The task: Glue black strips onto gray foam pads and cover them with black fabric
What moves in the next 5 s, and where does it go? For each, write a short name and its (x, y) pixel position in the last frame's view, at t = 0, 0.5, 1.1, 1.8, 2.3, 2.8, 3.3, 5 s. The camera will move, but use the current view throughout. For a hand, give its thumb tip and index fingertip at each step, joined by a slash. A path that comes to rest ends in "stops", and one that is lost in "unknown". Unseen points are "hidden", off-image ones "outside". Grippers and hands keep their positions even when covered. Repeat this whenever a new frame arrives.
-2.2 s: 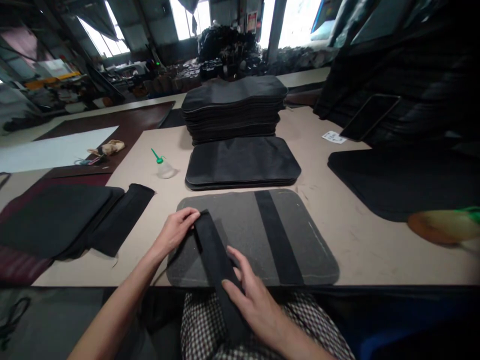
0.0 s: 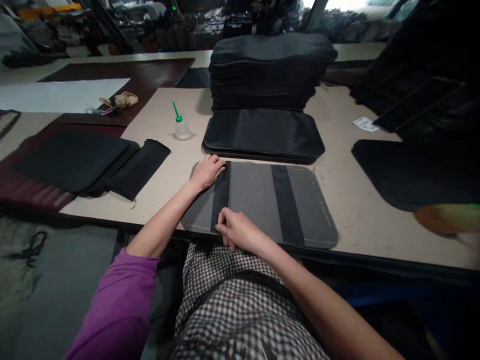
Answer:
black fabric strip: (221, 196) (223, 197) (225, 197) (258, 180) stops
amber glue bottle with green nozzle: (449, 219) (449, 219) (449, 219) (449, 219) (475, 222) outside outside outside
black fabric sheet with printed lettering: (413, 172) (413, 172) (413, 172) (413, 172) (413, 172) (413, 172) (434, 178) (419, 175)
right hand: (218, 228)/(219, 226) (219, 229)/(219, 227) (224, 235)/(220, 225) (433, 227)/(454, 225) outside outside outside unknown

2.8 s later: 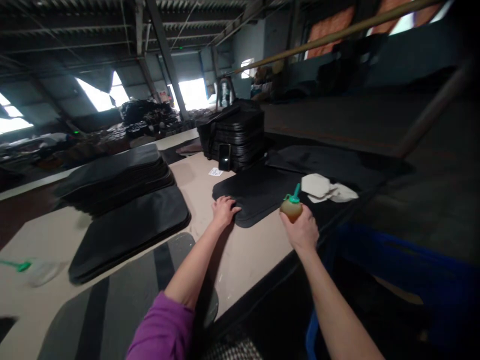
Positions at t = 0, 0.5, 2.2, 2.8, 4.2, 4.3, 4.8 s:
black fabric sheet with printed lettering: (255, 194) (253, 194) (236, 203) (242, 197) (212, 231) (190, 243) (181, 283)
left hand: (240, 206)/(237, 202) (237, 202)/(237, 205) (193, 226)/(196, 222) (201, 208)/(211, 219) (148, 238)/(152, 230) (127, 244)/(132, 235) (70, 298)/(86, 282)

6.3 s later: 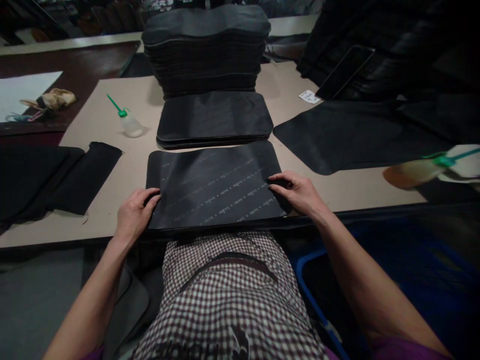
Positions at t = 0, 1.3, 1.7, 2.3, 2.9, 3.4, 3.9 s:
left hand: (159, 197)/(159, 192) (156, 199)/(155, 187) (155, 199)/(153, 190) (194, 186)/(191, 166) (169, 175)/(159, 162) (179, 175)/(173, 166) (189, 181)/(188, 175)
right hand: (272, 186)/(269, 180) (268, 188)/(269, 182) (269, 187)/(270, 179) (270, 190)/(262, 183) (282, 175)/(276, 167) (277, 175)/(273, 170) (274, 178)/(274, 171)

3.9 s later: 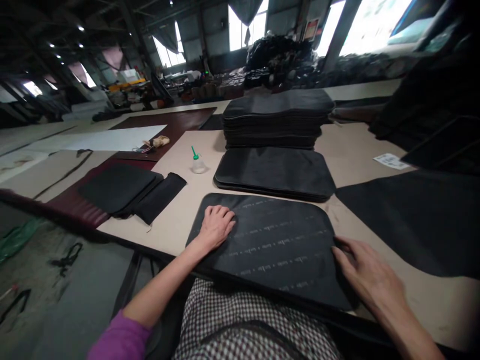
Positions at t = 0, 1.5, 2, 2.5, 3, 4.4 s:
black fabric sheet with printed lettering: (269, 248) (260, 241) stops
left hand: (234, 223)/(234, 217) (218, 227)/(219, 209) (233, 243)/(237, 223) (230, 240)/(235, 222) stops
right hand: (335, 250)/(336, 241) (339, 251)/(339, 250) (367, 258)/(356, 251) (263, 265)/(264, 246) (288, 268)/(291, 249) (371, 299)/(376, 303)

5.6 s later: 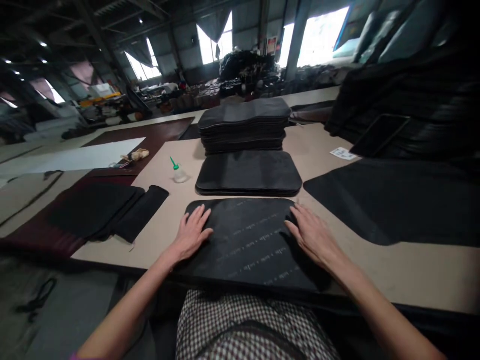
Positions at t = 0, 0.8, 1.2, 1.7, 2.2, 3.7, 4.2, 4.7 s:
amber glue bottle with green nozzle: outside outside outside outside outside outside (437, 247) (340, 230)
dark rounded foam pad: (90, 208) (90, 208) (80, 205) (86, 182) (195, 249) (242, 241) stops
left hand: (209, 229)/(210, 211) (147, 201)/(142, 194) (109, 208)/(107, 210) (53, 173)/(45, 166) unknown
right hand: (288, 222)/(290, 210) (277, 224)/(276, 208) (278, 221)/(277, 206) (253, 223)/(249, 212) (284, 227)/(274, 214) outside unknown

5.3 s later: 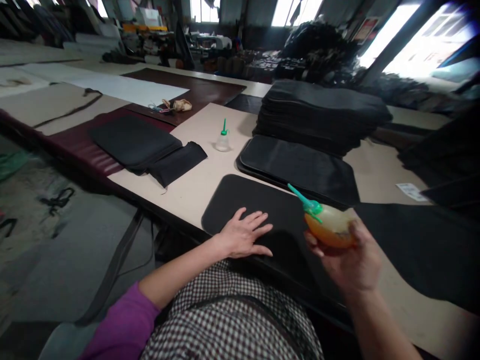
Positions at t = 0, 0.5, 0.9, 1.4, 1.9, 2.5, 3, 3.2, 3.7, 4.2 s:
amber glue bottle with green nozzle: (331, 228) (292, 215) (243, 217) (237, 201) (250, 181) (359, 214) (439, 252) (479, 279) outside (426, 350)
left hand: (273, 255)/(273, 227) (270, 254)/(272, 225) (267, 247)/(271, 226) (271, 254)/(268, 223) (272, 252)/(273, 223) (269, 250)/(275, 226) (265, 248)/(274, 228) (265, 248)/(273, 228) (263, 246)/(272, 227) (266, 239)/(270, 216)
right hand: (348, 221)/(331, 215) (293, 219)/(296, 202) (242, 230)/(249, 206) (241, 215)/(240, 198) (249, 189)/(253, 174) (342, 222)/(352, 205) (390, 248)/(410, 233) (409, 266)/(430, 252) outside (372, 336)/(387, 315)

